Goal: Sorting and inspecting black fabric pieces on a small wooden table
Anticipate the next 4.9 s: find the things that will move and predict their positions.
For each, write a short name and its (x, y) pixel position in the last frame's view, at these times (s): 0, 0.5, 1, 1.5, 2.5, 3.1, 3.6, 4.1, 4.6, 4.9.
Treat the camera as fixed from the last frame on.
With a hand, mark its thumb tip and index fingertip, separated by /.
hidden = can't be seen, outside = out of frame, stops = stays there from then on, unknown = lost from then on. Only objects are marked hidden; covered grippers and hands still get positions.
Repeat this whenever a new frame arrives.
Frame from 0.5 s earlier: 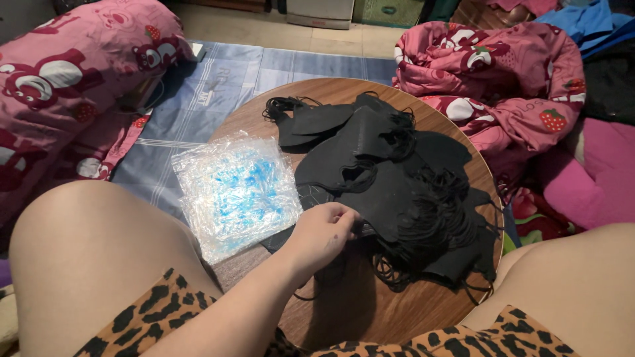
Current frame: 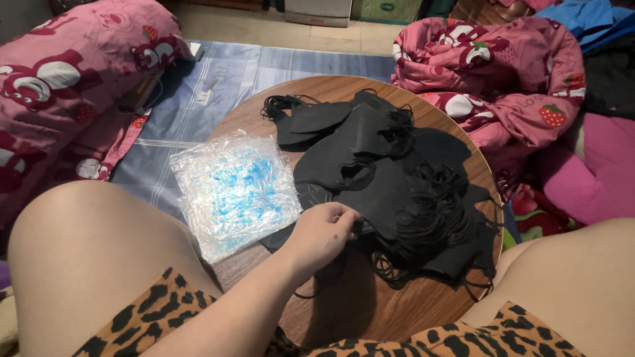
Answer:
black fabric mask: (382, 196) (382, 196) (382, 196) (380, 191) (412, 175) (355, 201) (315, 156) (326, 153) (332, 155) (321, 154)
stack of black masks: (367, 132) (367, 132) (367, 132) (367, 132) (367, 132) (367, 132) (367, 132) (365, 132) (373, 122) (410, 67)
left hand: (350, 213)/(356, 216) (339, 201)/(348, 209) (332, 194)/(341, 202) (336, 199)/(343, 207) (341, 195)/(348, 205) (333, 166)/(365, 180) (309, 145)/(322, 156) (323, 155)/(327, 158) (328, 163)/(333, 164) (313, 165)/(322, 156)

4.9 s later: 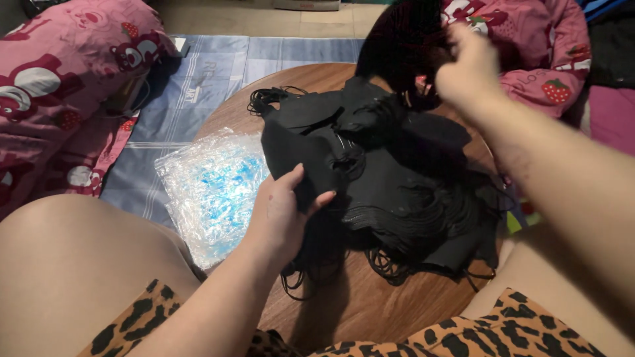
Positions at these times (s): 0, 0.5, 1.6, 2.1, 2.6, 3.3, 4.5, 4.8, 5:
black fabric mask: (298, 157) (291, 156) (320, 170) (324, 166) (341, 183) (352, 199) (307, 167) stops
stack of black masks: (399, 52) (395, 179) (388, 197) stops
black fabric mask: hidden hidden (394, 150) (367, 171) (360, 183) (365, 203) hidden hidden hidden
left hand: (300, 164)/(310, 153) (282, 143)/(296, 154) (315, 154)/(325, 165) (346, 154)/(359, 173) (363, 179)/(368, 205) (369, 193)/(369, 225) (286, 150)/(315, 178) stops
right hand: (440, 63)/(430, 38) (411, 163)/(411, 151) (407, 131)/(421, 128) (378, 151)/(383, 123) (366, 157)/(362, 139) (359, 178)/(344, 158) (372, 189)/(399, 146) stops

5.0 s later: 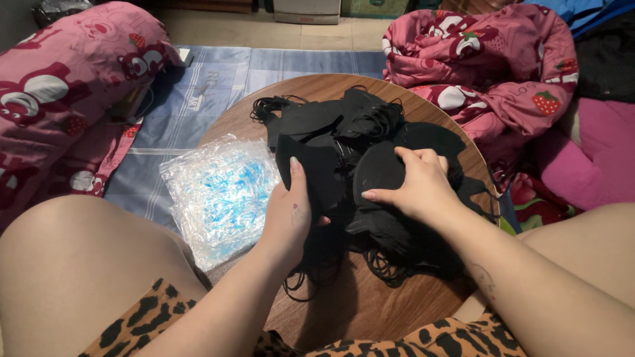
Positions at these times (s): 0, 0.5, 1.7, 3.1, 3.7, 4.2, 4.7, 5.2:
black fabric mask: (313, 173) (315, 175) (315, 175) (336, 185) (347, 199) (316, 169) (304, 166) (310, 171)
black fabric mask: (382, 173) (382, 171) (407, 140) (352, 188) (356, 202) hidden hidden hidden
left hand: (293, 155)/(319, 184) (295, 155)/(322, 186) (295, 154)/(318, 182) (361, 175)/(363, 198) (367, 201)/(363, 217) (312, 143)/(322, 182) (288, 146)/(310, 173) (294, 148)/(314, 176)
right hand: (369, 196)/(399, 153) (368, 197)/(399, 160) (403, 143)/(425, 126) (357, 174)/(351, 155) (348, 172)/(332, 162) (375, 170)/(374, 147) (372, 193)/(397, 157) (372, 198)/(390, 170)

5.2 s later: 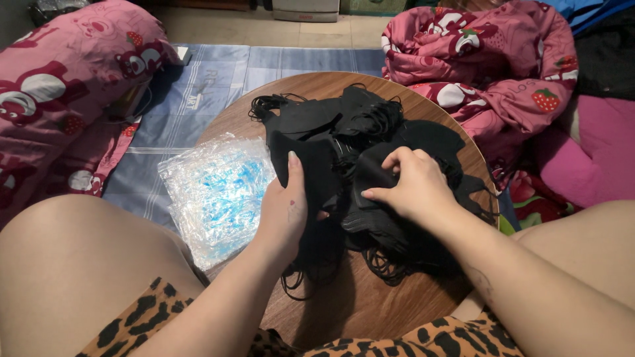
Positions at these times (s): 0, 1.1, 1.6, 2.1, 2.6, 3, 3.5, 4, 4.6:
black fabric mask: (308, 169) (308, 170) (311, 169) (323, 177) (339, 180) (341, 180) (339, 194) (333, 173) (304, 157)
black fabric mask: (379, 171) (388, 170) (390, 157) (355, 174) (355, 185) (356, 185) (351, 197) hidden hidden
left hand: (292, 146)/(312, 174) (293, 146)/(311, 174) (297, 146)/(318, 175) (347, 152)/(360, 189) (361, 172)/(365, 202) (356, 177)/(355, 208) (340, 201)/(339, 196) (340, 174)/(341, 190) (295, 142)/(315, 177)
right hand: (371, 196)/(388, 168) (399, 173)/(414, 144) (406, 137)/(415, 131) (366, 151)/(365, 138) (359, 157)/(358, 145) (360, 161)/(359, 142) (334, 180)/(331, 139) (352, 175)/(358, 119) (373, 188)/(399, 154)

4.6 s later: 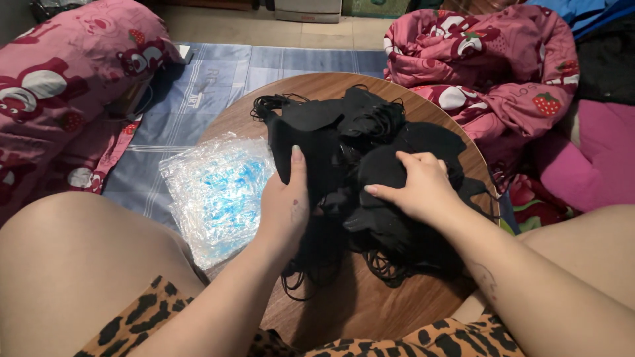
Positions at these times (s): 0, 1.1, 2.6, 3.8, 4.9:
black fabric mask: (306, 157) (307, 158) (343, 180) (346, 181) (312, 158)
black fabric mask: (383, 171) (384, 166) (362, 186) (351, 183) hidden
left hand: (296, 142)/(316, 178) (294, 146)/(314, 177) (365, 181)/(361, 211) (346, 200)/(341, 197) (299, 148)/(317, 184)
right hand: (373, 189)/(400, 155) (393, 153)/(403, 144) (367, 156)/(360, 143) (337, 171)/(344, 146) (374, 190)/(399, 153)

